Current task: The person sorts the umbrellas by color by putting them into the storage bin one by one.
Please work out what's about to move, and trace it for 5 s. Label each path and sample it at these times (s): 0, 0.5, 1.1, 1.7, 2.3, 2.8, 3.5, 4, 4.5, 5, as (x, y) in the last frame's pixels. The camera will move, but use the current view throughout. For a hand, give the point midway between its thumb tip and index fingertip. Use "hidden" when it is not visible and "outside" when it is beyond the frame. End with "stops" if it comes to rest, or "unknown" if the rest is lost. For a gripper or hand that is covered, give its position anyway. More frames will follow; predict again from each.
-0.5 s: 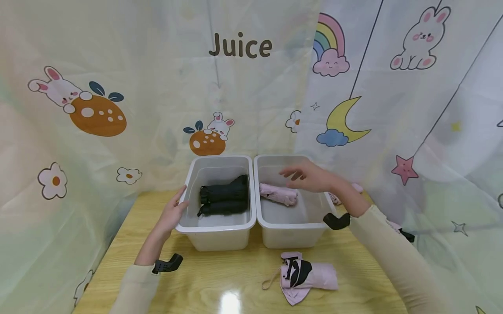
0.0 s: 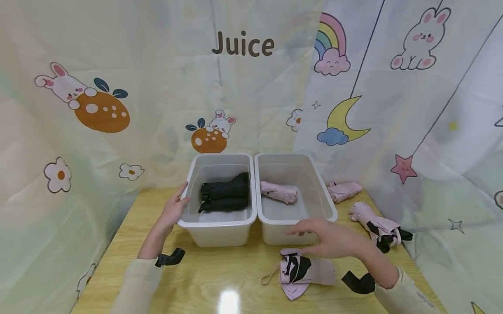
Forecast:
pink and black folded umbrella with loop: (307, 271) (303, 272) (302, 271) (298, 268) (298, 226) (291, 182) (282, 164) (280, 170) (278, 180) (279, 182)
right hand: (294, 246) (300, 274) (300, 273) (296, 272) (301, 226) (294, 185) (281, 163) (280, 169) (280, 178) (280, 182)

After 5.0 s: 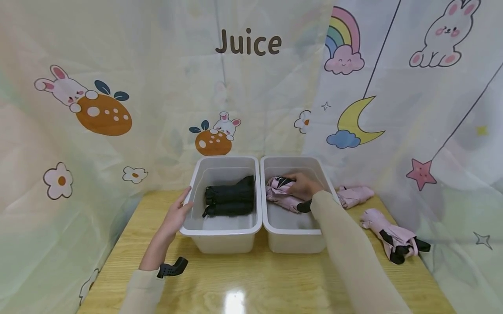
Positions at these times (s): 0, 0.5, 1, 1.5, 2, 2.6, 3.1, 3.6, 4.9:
right hand: (286, 186) (288, 189) (288, 187) (294, 164) (334, 165) (357, 194) (358, 201) (349, 204) (348, 192)

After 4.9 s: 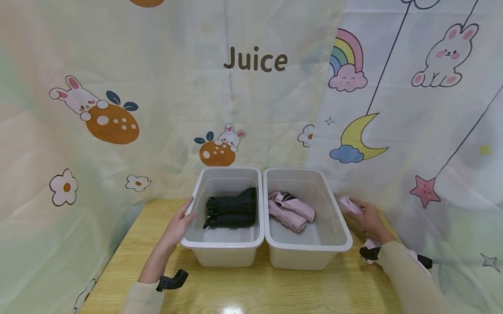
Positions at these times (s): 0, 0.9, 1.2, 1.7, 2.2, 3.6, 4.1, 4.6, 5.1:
pink folded umbrella: (353, 208) (334, 169) (308, 169) (292, 182) (291, 198) (290, 204) (295, 207) stops
right hand: (350, 205) (327, 166) (302, 168) (288, 180) (287, 196) (288, 203) (293, 190) (329, 183) (370, 224)

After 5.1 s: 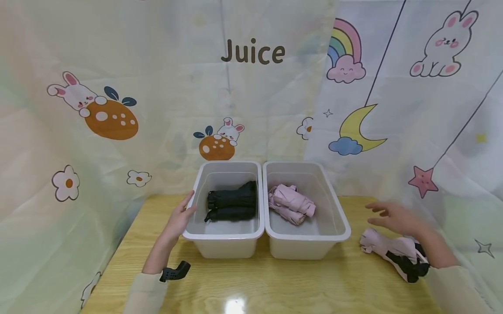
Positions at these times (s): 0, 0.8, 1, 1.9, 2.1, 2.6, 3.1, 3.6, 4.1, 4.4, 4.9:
pink folded umbrella with black trim: (393, 250) (389, 250) (389, 251) (382, 242) (382, 225) (346, 179) (303, 168) (295, 174) (295, 181) stops
right hand: (368, 215) (385, 248) (385, 247) (381, 235) (382, 221) (342, 173) (299, 163) (294, 171) (292, 178) stops

